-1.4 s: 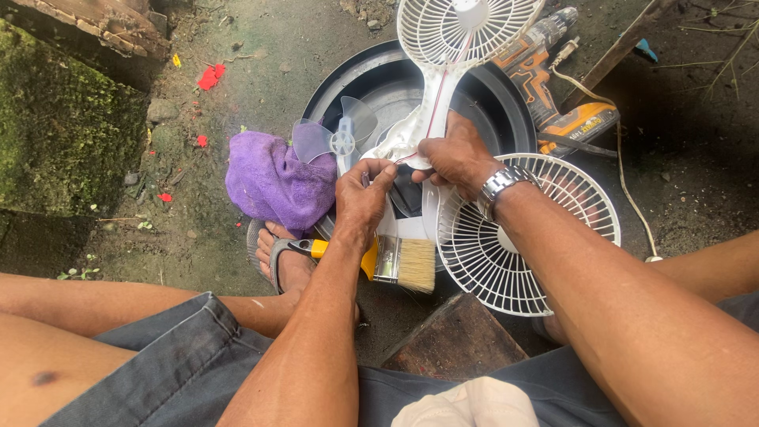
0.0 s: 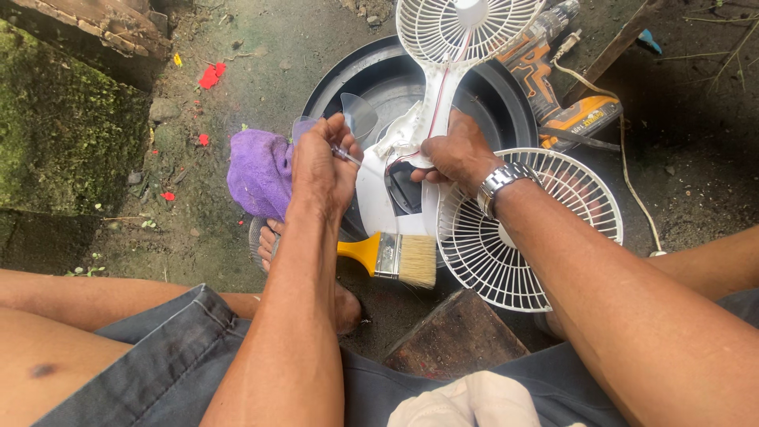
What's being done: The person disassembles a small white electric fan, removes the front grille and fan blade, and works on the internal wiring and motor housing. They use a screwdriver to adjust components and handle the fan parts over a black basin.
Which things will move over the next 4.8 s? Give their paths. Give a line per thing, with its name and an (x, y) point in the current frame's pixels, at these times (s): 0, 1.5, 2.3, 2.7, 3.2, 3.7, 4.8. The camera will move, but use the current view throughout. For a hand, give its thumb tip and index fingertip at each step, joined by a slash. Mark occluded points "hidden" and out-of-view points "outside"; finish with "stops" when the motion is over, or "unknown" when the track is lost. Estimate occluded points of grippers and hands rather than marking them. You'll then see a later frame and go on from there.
small screwdriver: (353, 160) (373, 225) hidden hidden (367, 169) (363, 160) (371, 156)
left hand: (326, 119)/(343, 119) (354, 198)/(357, 204) (395, 217)/(372, 219) (386, 216)/(375, 212) (351, 186)/(362, 185) (349, 167)/(351, 171) (357, 157)/(356, 160)
right hand: (425, 142)/(429, 124) (435, 142)/(441, 123) (436, 139)/(440, 124) (439, 140)/(441, 124) (437, 141)/(440, 124) (435, 139)/(443, 122) (437, 141)/(446, 124)

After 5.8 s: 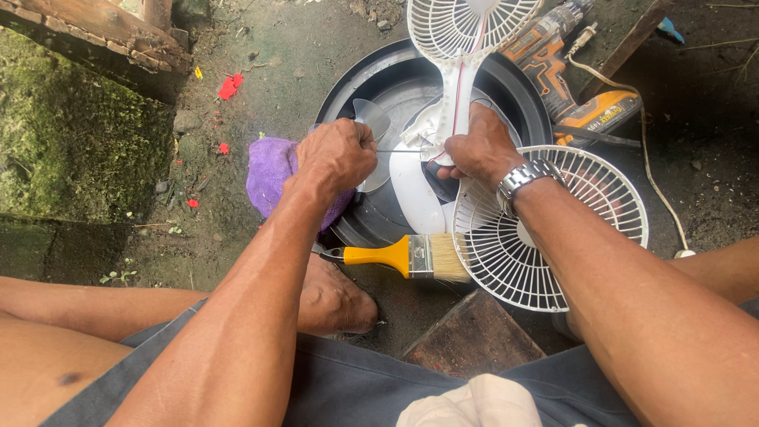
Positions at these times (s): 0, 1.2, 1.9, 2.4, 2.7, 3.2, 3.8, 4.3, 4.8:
small screwdriver: (385, 151) (389, 149) (389, 150) (390, 151) (389, 151) (383, 162) (364, 158) (378, 190) hidden
left hand: (365, 150)/(371, 148) (361, 149)/(377, 149) (372, 155)/(379, 151) (375, 156)/(377, 151) (375, 152)/(374, 154) (372, 164)/(370, 176) (354, 172)/(359, 186) (360, 190)/(362, 183) (426, 168)/(425, 166)

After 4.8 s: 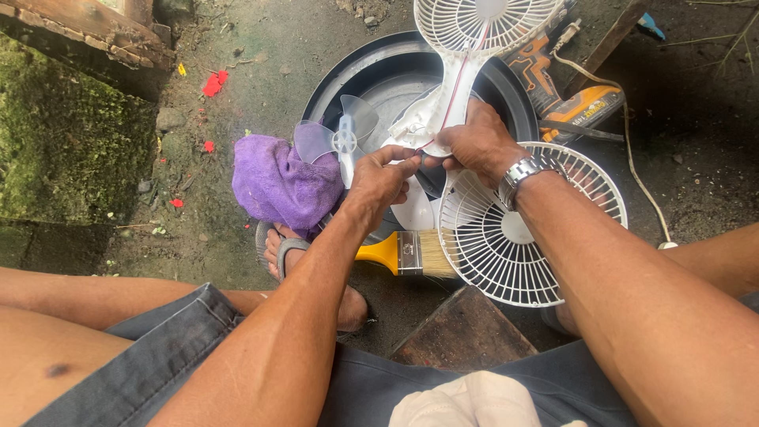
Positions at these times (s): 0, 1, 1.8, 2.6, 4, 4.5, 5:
white fan body with rear grille: (461, 71) (464, 71) (468, 70) (469, 69) (477, 69) (476, 68) (482, 64)
left hand: (419, 163)/(417, 161) (413, 148)/(411, 147) (415, 144)/(414, 141) (418, 147)/(419, 145) (420, 149)/(420, 145) (420, 138)/(417, 140) (418, 133)/(419, 135)
right hand: (440, 135)/(444, 119) (448, 139)/(453, 119) (432, 146)/(450, 143) (434, 145)/(452, 139) (437, 148)/(452, 143) (436, 145)/(448, 142) (438, 140)/(450, 132)

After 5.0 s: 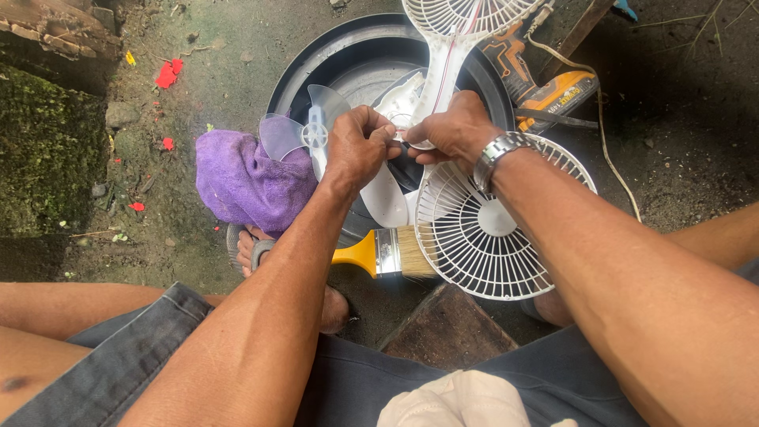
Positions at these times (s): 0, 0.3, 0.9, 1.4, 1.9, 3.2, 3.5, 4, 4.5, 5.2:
light blue utility knife: hidden hidden hidden hidden hidden hidden hidden (337, 190) (329, 192) (323, 154)
left hand: (390, 128)/(391, 130) (392, 127)/(390, 126) (395, 128)/(392, 125) (395, 127)/(390, 119) (395, 132)/(393, 122) (324, 187)/(308, 174) (332, 188)/(319, 186) (341, 181)/(332, 193) (339, 196)/(334, 205) (292, 164)/(304, 176)
right hand: (409, 134)/(421, 126) (413, 133)/(427, 124) (408, 125)/(420, 121) (408, 129)/(421, 120) (408, 131)/(419, 124) (429, 120)/(437, 109) (431, 123)/(443, 107) (429, 128)/(437, 106) (425, 130)/(433, 107) (425, 135)/(425, 112)

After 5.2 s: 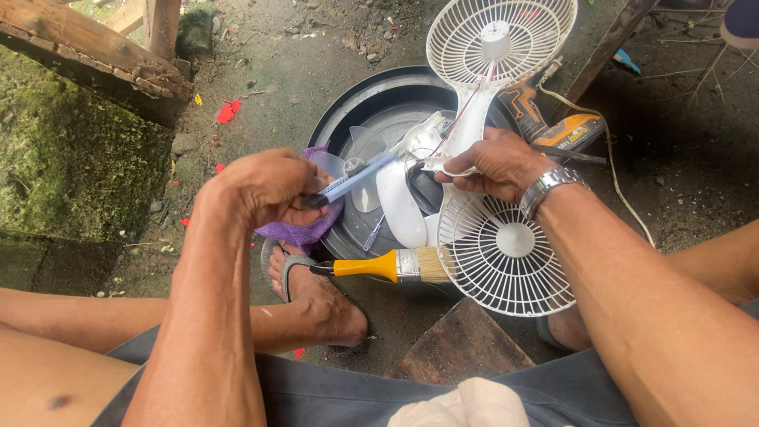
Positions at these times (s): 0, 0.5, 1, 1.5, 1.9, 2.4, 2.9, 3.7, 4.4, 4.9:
white fan body with rear grille: (476, 100) (475, 99) (479, 99) (467, 95) (441, 98) (450, 97) (440, 92) (452, 90) stops
light blue utility knife: (353, 179) (339, 187) (329, 135) (366, 138) (391, 143) (414, 162) (421, 158) hidden hidden hidden
left hand: (324, 186)/(334, 198) (300, 194)/(317, 206) (339, 167)/(342, 170) (378, 142)/(373, 140) (398, 155)/(403, 153) (432, 176)/(431, 183) (439, 169)/(434, 177) (433, 164)/(436, 176) (438, 158)/(441, 182) (442, 159)/(439, 185)
right hand: (449, 166)/(449, 145) (451, 164)/(452, 144) (453, 162)/(455, 144) (454, 163)/(454, 138) (458, 164)/(455, 121) (464, 162)/(467, 122) (466, 132)/(469, 140) (472, 131)/(459, 127) (470, 155)/(467, 139) (468, 159)/(479, 129)

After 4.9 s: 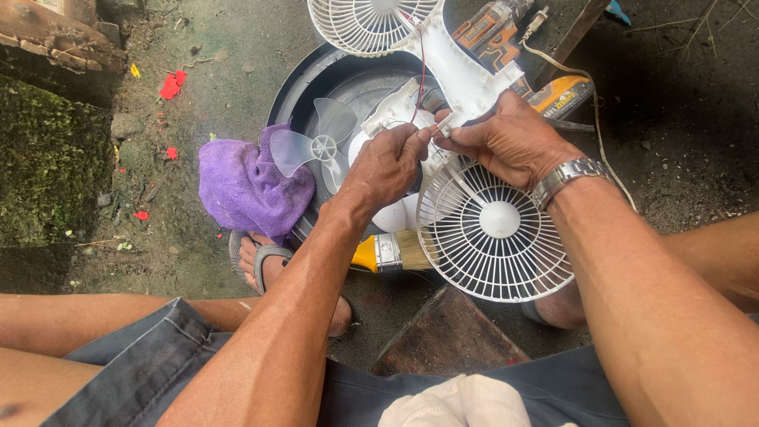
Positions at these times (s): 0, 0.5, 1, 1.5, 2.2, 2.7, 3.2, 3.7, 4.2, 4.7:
light blue utility knife: hidden hidden hidden hidden (334, 198) (383, 165) (433, 131) (435, 130) (435, 133) (440, 133)
left hand: (428, 131)/(426, 160) (432, 131)/(428, 161) (435, 132)/(433, 152) (435, 131)/(432, 151) (436, 134)/(429, 144) (429, 125)/(427, 152) (425, 129)/(426, 159) (425, 128)/(424, 160) (426, 129)/(423, 166) (431, 134)/(424, 167)
right hand: (456, 130)/(466, 94) (458, 128)/(468, 89) (457, 129)/(470, 94) (457, 128)/(471, 98) (456, 132)/(457, 121) (455, 127)/(449, 119) (458, 125)/(451, 113) (457, 123)/(455, 112) (454, 132)/(452, 121) (457, 132)/(455, 122)

